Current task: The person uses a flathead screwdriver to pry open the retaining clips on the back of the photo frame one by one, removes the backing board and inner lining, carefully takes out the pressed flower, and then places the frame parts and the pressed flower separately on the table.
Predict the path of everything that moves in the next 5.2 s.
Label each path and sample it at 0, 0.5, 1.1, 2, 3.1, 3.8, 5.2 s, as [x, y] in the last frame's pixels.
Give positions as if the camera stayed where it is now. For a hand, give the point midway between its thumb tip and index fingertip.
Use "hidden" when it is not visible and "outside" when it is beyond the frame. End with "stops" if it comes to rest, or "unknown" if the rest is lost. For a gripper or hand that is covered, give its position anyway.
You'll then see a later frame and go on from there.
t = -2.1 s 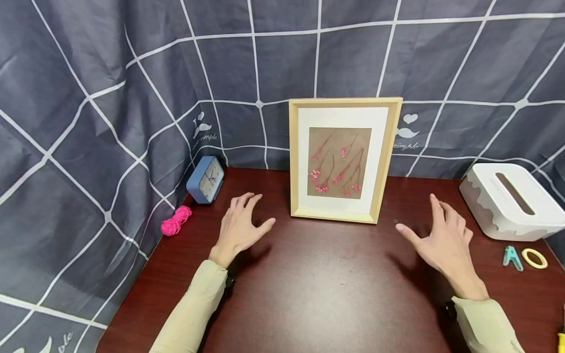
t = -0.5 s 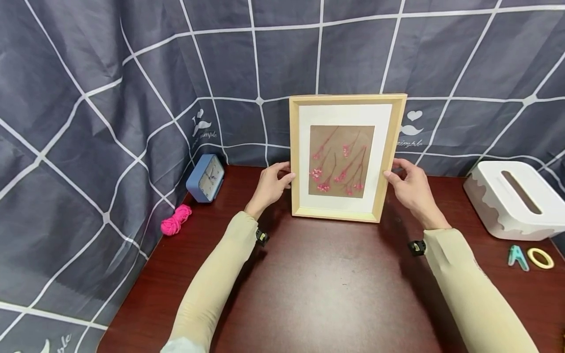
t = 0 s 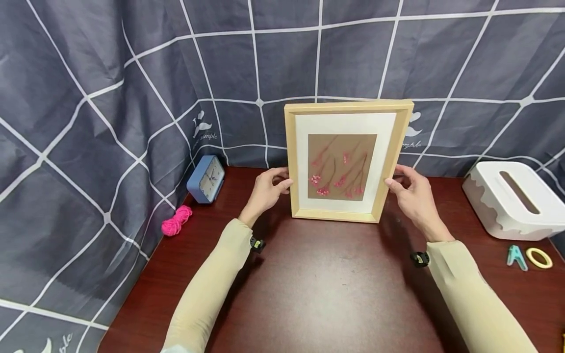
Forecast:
wooden photo frame: [343, 163] [346, 184] [346, 234] [342, 250] stops
left hand: [295, 176] [290, 186] [292, 215] [297, 243] [295, 242] [295, 236] [298, 219]
right hand: [391, 173] [395, 200] [398, 236] [389, 247] [384, 250] [394, 252] unknown

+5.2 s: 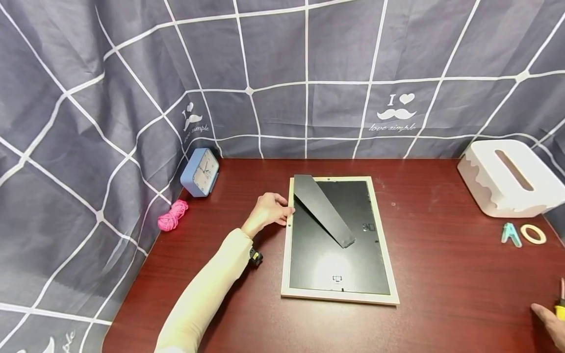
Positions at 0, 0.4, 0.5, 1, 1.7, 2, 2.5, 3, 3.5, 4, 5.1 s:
wooden photo frame: [337, 235] [337, 236] [336, 236] [338, 236] [342, 237] [346, 239] [353, 239] stops
yellow and black flathead screwdriver: [561, 305] [536, 288] [530, 284] [505, 267] [395, 246] [367, 240] [334, 243] [322, 240] [314, 240] [311, 241] [318, 243]
left hand: [294, 209] [295, 208] [295, 208] [294, 211] [294, 220] [296, 227] [305, 241] [281, 215] [285, 215] stops

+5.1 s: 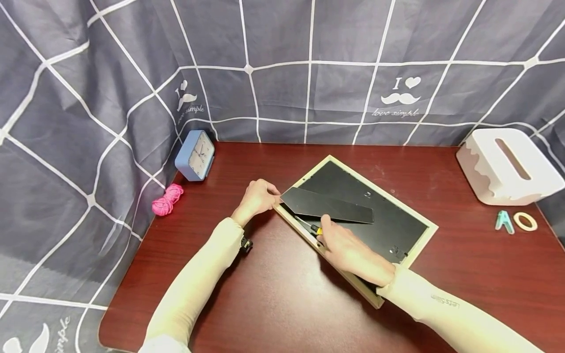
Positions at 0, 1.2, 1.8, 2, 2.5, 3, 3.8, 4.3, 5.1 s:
wooden photo frame: [352, 225] [361, 227] stops
yellow and black flathead screwdriver: [318, 230] [333, 209] [326, 214] [325, 214] [325, 214] [324, 212] [326, 209] [336, 210] [336, 213]
left hand: [283, 198] [294, 249] [300, 225] [301, 222] [301, 220] [301, 217] [301, 220] [300, 195] [307, 191]
right hand: [325, 237] [338, 214] [332, 217] [330, 216] [332, 216] [330, 215] [331, 214] [340, 218] [339, 220]

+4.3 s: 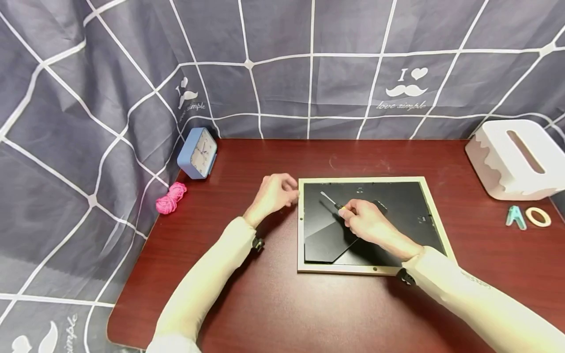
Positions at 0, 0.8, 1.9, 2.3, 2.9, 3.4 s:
wooden photo frame: [368, 223] [367, 225] [361, 224] [355, 223] stops
yellow and black flathead screwdriver: [340, 208] [340, 210] [330, 229] [329, 235] stops
left hand: [303, 192] [310, 188] [295, 236] [299, 241] stops
right hand: [343, 215] [343, 218] [336, 235] [335, 241] stops

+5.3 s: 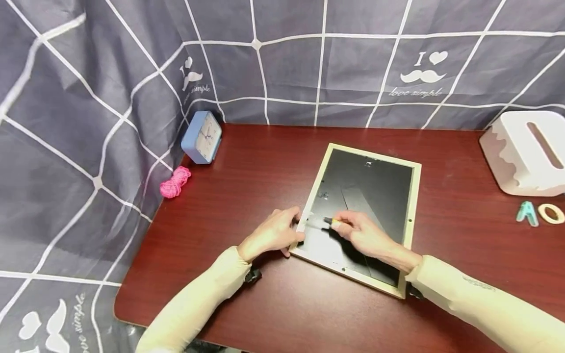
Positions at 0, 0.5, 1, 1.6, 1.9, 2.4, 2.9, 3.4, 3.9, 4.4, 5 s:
yellow and black flathead screwdriver: [331, 222] [334, 226] [334, 226] [333, 225] [333, 226] [347, 214] [344, 206] [330, 204] [333, 196] stops
left hand: [303, 233] [303, 232] [303, 233] [303, 232] [304, 232] [305, 235] [309, 217] [313, 204] stops
right hand: [338, 228] [339, 230] [340, 230] [337, 230] [339, 230] [353, 220] [346, 215] [332, 210] [334, 201] stops

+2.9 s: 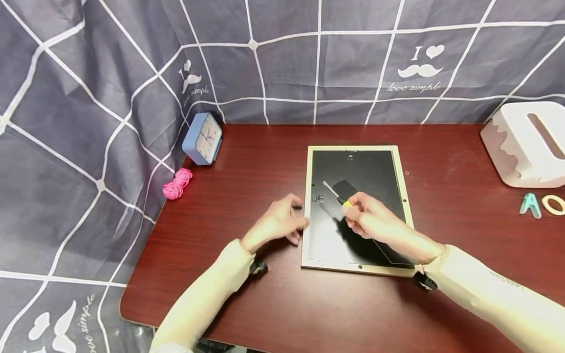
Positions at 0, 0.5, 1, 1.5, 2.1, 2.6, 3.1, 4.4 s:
yellow and black flathead screwdriver: [343, 203] [330, 201] [333, 193] [333, 194] [331, 192] [332, 192] [316, 197] [330, 194]
left hand: [309, 214] [313, 202] stops
right hand: [346, 212] [332, 207] [334, 198] [335, 196] [334, 195] [335, 197] [319, 203] [332, 198]

